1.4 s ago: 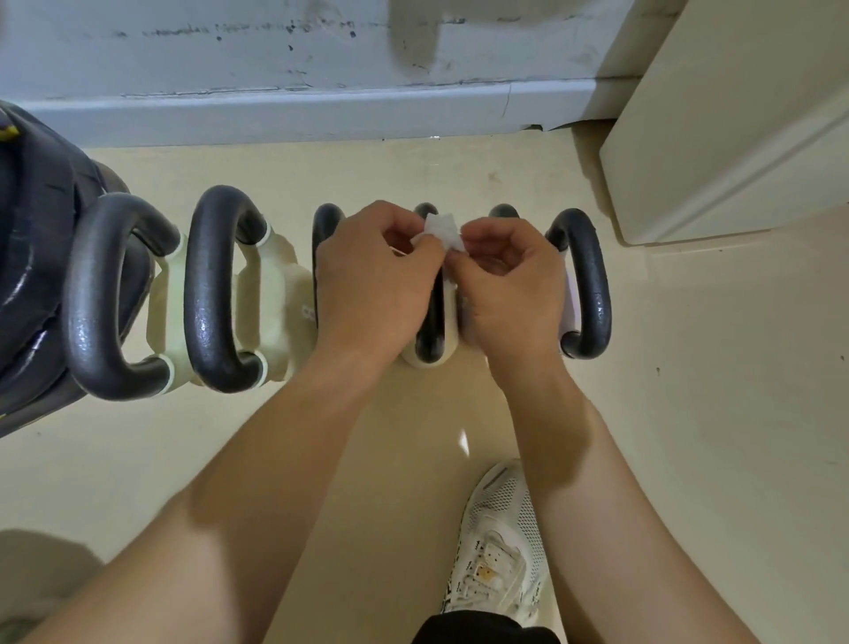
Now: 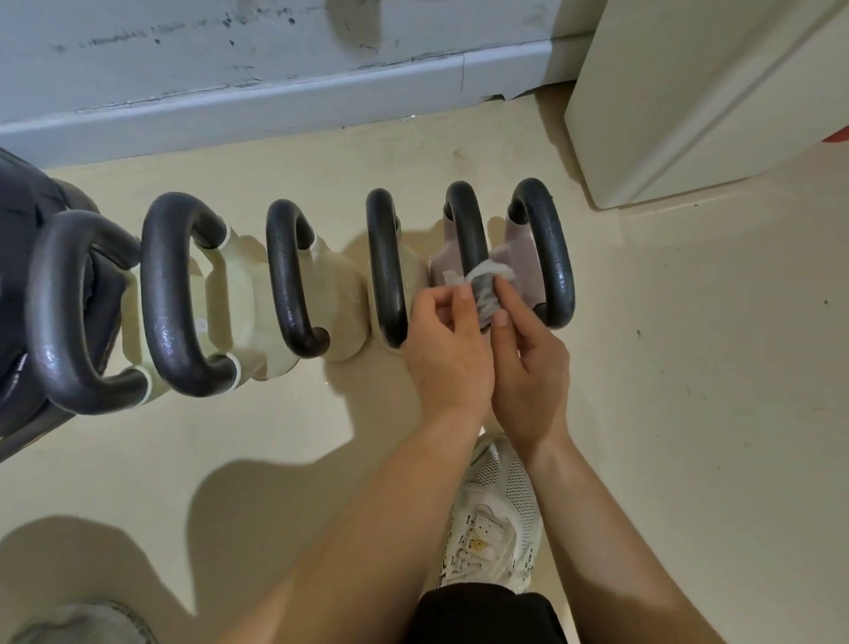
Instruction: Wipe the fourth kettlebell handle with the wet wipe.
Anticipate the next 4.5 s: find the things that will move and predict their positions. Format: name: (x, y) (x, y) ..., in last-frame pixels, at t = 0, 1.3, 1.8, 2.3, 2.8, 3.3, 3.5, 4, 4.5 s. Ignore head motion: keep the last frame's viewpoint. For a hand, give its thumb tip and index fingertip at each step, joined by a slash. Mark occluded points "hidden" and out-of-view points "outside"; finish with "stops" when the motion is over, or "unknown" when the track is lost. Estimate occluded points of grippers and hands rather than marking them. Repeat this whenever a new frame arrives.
white wet wipe: (483, 285) (483, 305) (482, 287) (489, 288) (477, 280) (503, 282) (498, 298) (490, 311) (477, 192)
left hand: (462, 283)/(466, 291) (475, 337)/(456, 298) (483, 303)/(484, 283) (460, 291)/(466, 291) (458, 257)/(483, 269) (468, 294)/(475, 275) (479, 305)/(462, 275) (477, 311)/(468, 282) (441, 187)/(436, 190)
right hand: (502, 312)/(500, 279) (496, 318)/(476, 326) (488, 305)/(462, 308) (506, 313)/(500, 290) (498, 247)/(455, 272) (508, 293)/(487, 322) (496, 301)/(493, 275) (498, 323)/(483, 300) (475, 208)/(464, 225)

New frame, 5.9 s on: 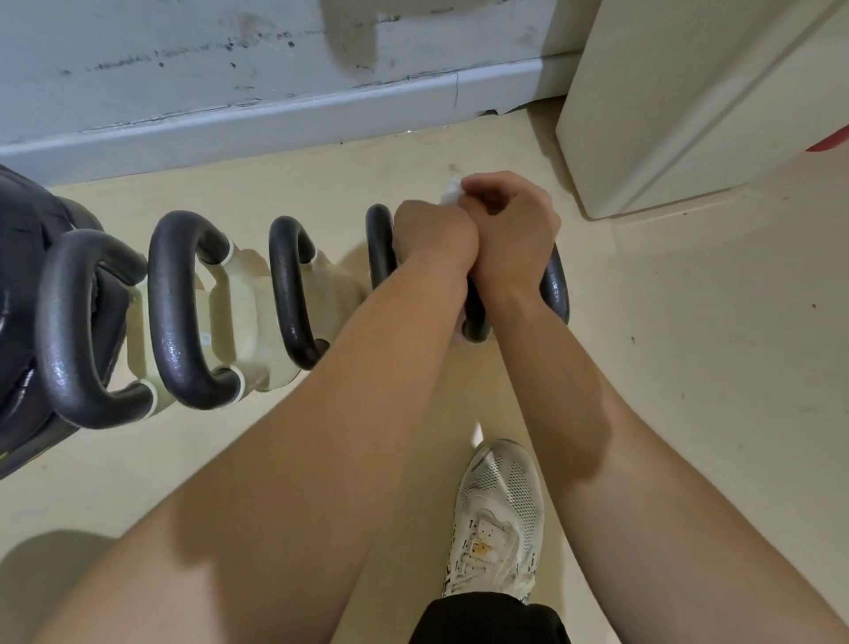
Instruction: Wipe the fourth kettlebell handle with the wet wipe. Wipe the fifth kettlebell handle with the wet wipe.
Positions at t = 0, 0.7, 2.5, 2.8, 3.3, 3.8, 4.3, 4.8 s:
white wet wipe: (454, 193) (461, 218) (462, 207) (477, 294) (495, 326) (581, 292) (594, 272) (579, 280)
left hand: (455, 189)/(460, 215) (447, 175)/(482, 204) (469, 205)/(474, 195) (473, 333)/(463, 298) (486, 338)/(479, 329) (492, 288)/(495, 262) (533, 236)/(553, 261) (531, 247)/(553, 255)
right hand: (466, 197)/(458, 190) (477, 205)/(460, 197) (497, 179)/(442, 220) (497, 319)/(483, 291) (524, 367)/(517, 315) (625, 314)/(595, 302) (607, 245)/(572, 259) (580, 266)/(555, 274)

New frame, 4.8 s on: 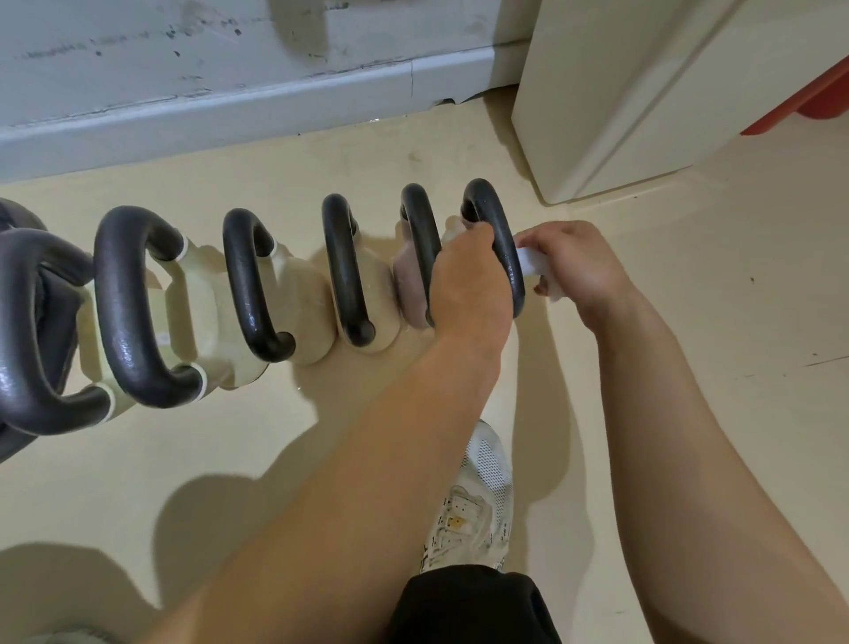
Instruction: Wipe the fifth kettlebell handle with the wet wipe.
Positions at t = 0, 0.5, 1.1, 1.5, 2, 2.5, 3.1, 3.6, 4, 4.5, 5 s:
white wet wipe: (532, 262) (529, 252) (508, 282) (518, 273) (510, 249) (497, 239) (510, 302) (504, 310) (509, 321) (511, 315) (517, 287)
left hand: (483, 230)/(505, 238) (521, 305)/(525, 292) (479, 281)/(499, 273) (500, 250)/(492, 239) (501, 242)/(526, 277) (492, 244)/(516, 273) (505, 313)/(503, 299) (500, 319)/(509, 328) (490, 314)/(515, 322) (492, 319)/(492, 310) (514, 282)/(514, 270)
right hand: (534, 249)/(511, 257) (549, 225)/(560, 210) (506, 206)/(479, 185) (557, 228)/(554, 209) (525, 276)/(510, 259) (520, 253)/(498, 282) (515, 324)/(506, 299) (528, 301)/(514, 298) (523, 307)/(517, 301) (530, 296)/(518, 299) (528, 260)/(529, 249)

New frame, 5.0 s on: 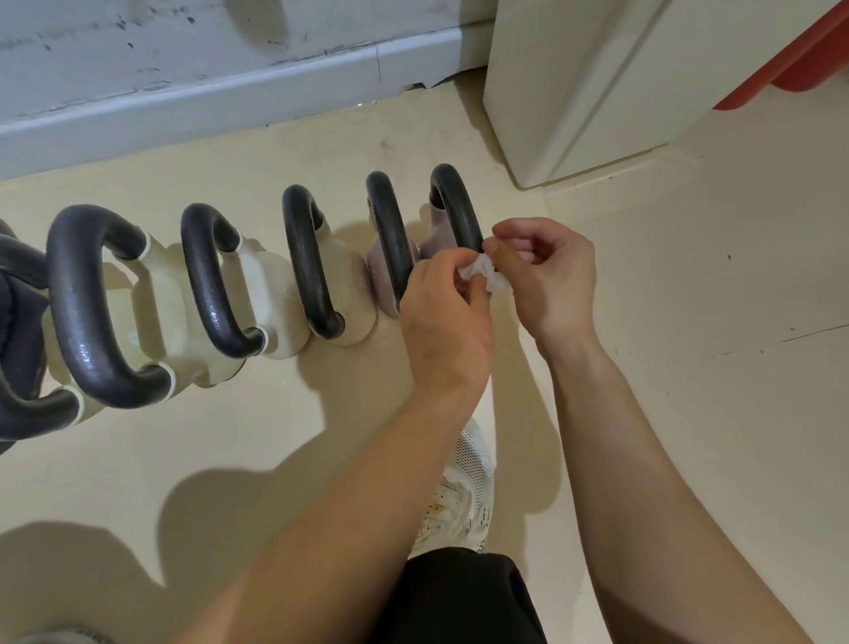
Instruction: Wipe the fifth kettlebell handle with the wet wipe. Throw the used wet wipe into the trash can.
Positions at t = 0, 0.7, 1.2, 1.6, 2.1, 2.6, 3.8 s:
white wet wipe: (483, 272) (458, 177) (451, 168) (432, 181) (473, 221) (503, 322) (499, 106)
left hand: (479, 268)/(478, 255) (460, 176)/(464, 180) (428, 178)/(452, 163) (418, 174)/(427, 189) (450, 263)/(472, 204) (474, 328)/(479, 310) (480, 73)/(469, 5)
right hand: (493, 245)/(494, 234) (484, 202)/(450, 174) (478, 175)/(438, 171) (484, 135)/(435, 177) (525, 233)/(478, 213) (488, 324)/(497, 292) (549, 85)/(488, 64)

